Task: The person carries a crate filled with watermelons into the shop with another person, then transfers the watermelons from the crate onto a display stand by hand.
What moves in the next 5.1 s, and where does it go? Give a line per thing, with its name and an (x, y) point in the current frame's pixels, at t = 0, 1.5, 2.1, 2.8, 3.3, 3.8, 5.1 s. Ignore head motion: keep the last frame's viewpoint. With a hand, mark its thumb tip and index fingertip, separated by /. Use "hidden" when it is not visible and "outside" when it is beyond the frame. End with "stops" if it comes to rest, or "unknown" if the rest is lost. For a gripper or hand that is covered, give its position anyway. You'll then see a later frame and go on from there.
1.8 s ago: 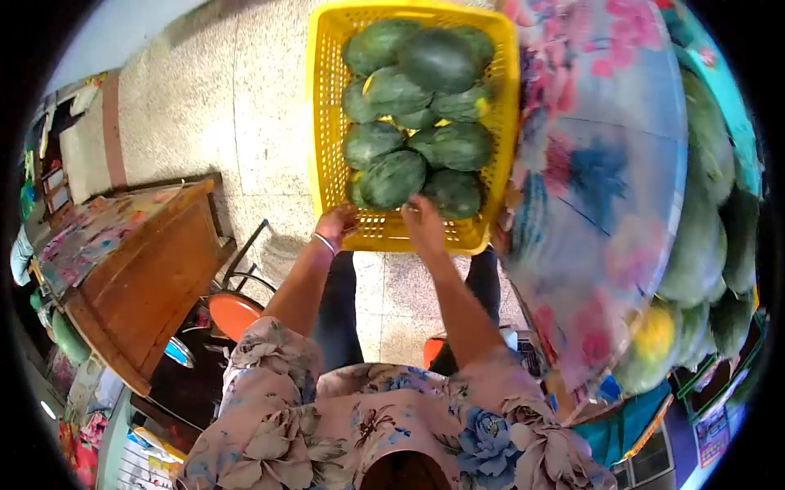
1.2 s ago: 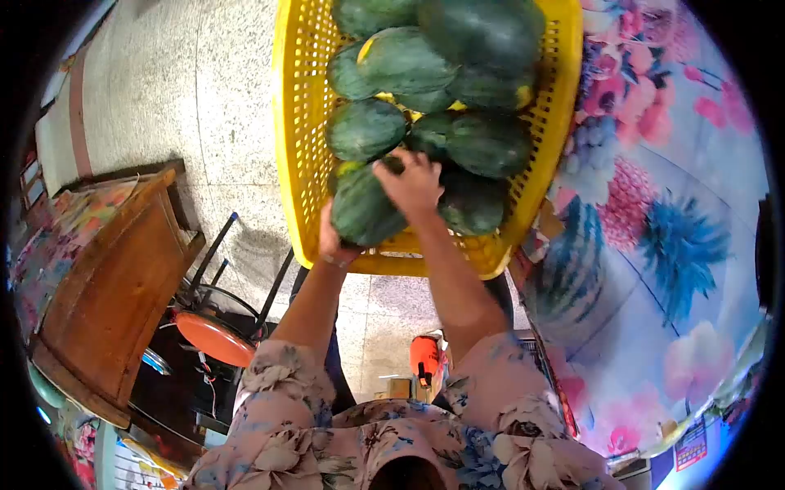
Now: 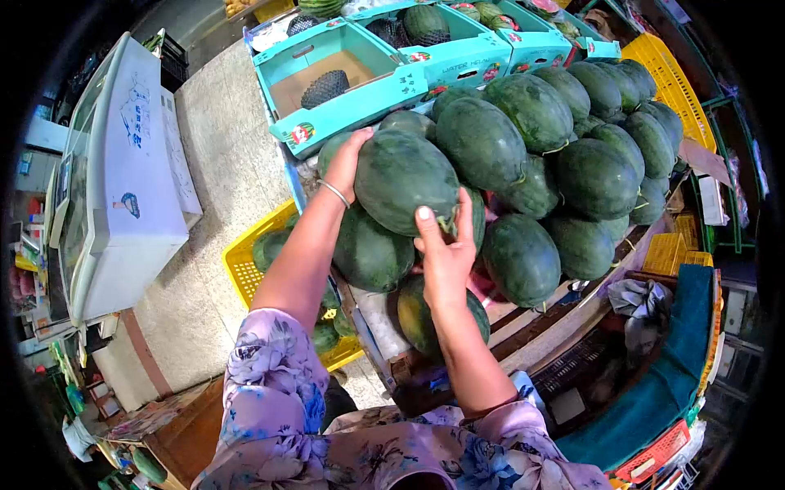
faintly striped green watermelon: hidden (326, 287) (282, 350) (387, 360) (571, 225) (556, 210) hidden
green watermelon with a thin stem: (334, 312) (334, 312) (334, 312) hidden hidden hidden (320, 329)
left hand: (369, 125)/(381, 129) (314, 288)/(328, 286) (261, 330)/(277, 320) (319, 361)/(349, 306) (560, 190)/(557, 194) (503, 247)/(509, 237) (295, 327)/(313, 319)
right hand: (425, 208)/(459, 192) (319, 282)/(327, 267) (299, 325)/(290, 332) (433, 393)/(447, 314) (600, 238)/(612, 226) (582, 227)/(599, 229) (316, 316)/(326, 310)

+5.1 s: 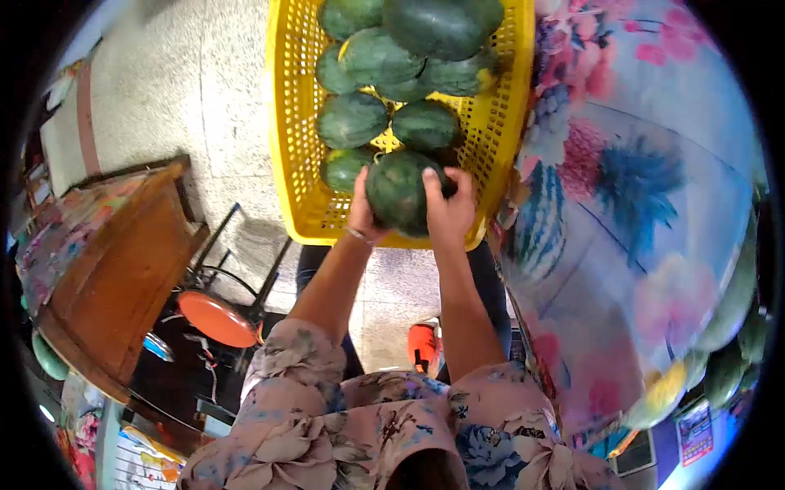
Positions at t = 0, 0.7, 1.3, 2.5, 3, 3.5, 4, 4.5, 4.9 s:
green watermelon with a thin stem: (405, 191) outside (704, 404) hidden hidden (703, 390) stops
smooth very dark watermelon: (442, 21) (442, 21) (442, 21) (436, 19) (399, 33) (340, 335) (688, 466) (704, 401) (695, 430)

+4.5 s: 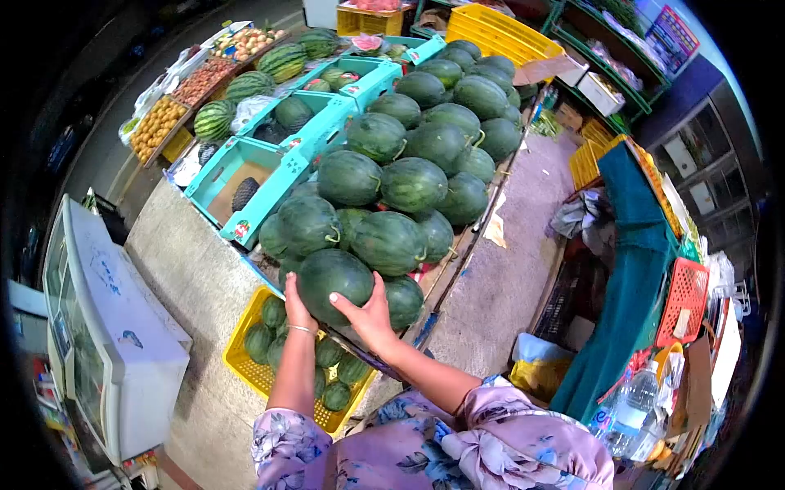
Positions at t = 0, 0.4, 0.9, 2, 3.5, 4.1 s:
smooth very dark watermelon: (335, 287) (330, 299) (325, 317) (335, 313) (431, 85) (428, 86)
left hand: (289, 271)/(304, 265) (285, 289)/(299, 281) (287, 305)/(304, 294) (288, 311)/(307, 298) (392, 78)/(394, 88) (399, 72)/(388, 88)
right hand: (335, 295)/(374, 272) (329, 321)/(370, 280) (328, 349)/(358, 296) (363, 314)/(361, 293) (444, 56)/(442, 71) (436, 58)/(438, 74)

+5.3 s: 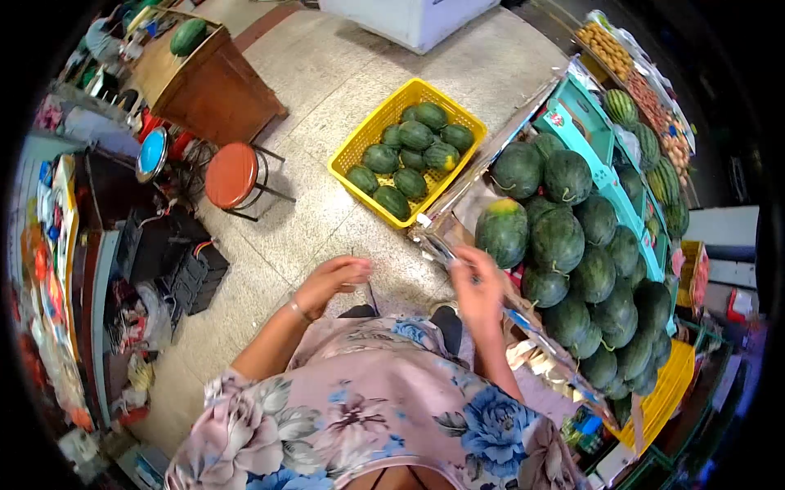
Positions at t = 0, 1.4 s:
left hand: (361, 265)/(369, 263) (365, 141)/(366, 147)
right hand: (461, 264)/(463, 250) (421, 163)/(430, 157)

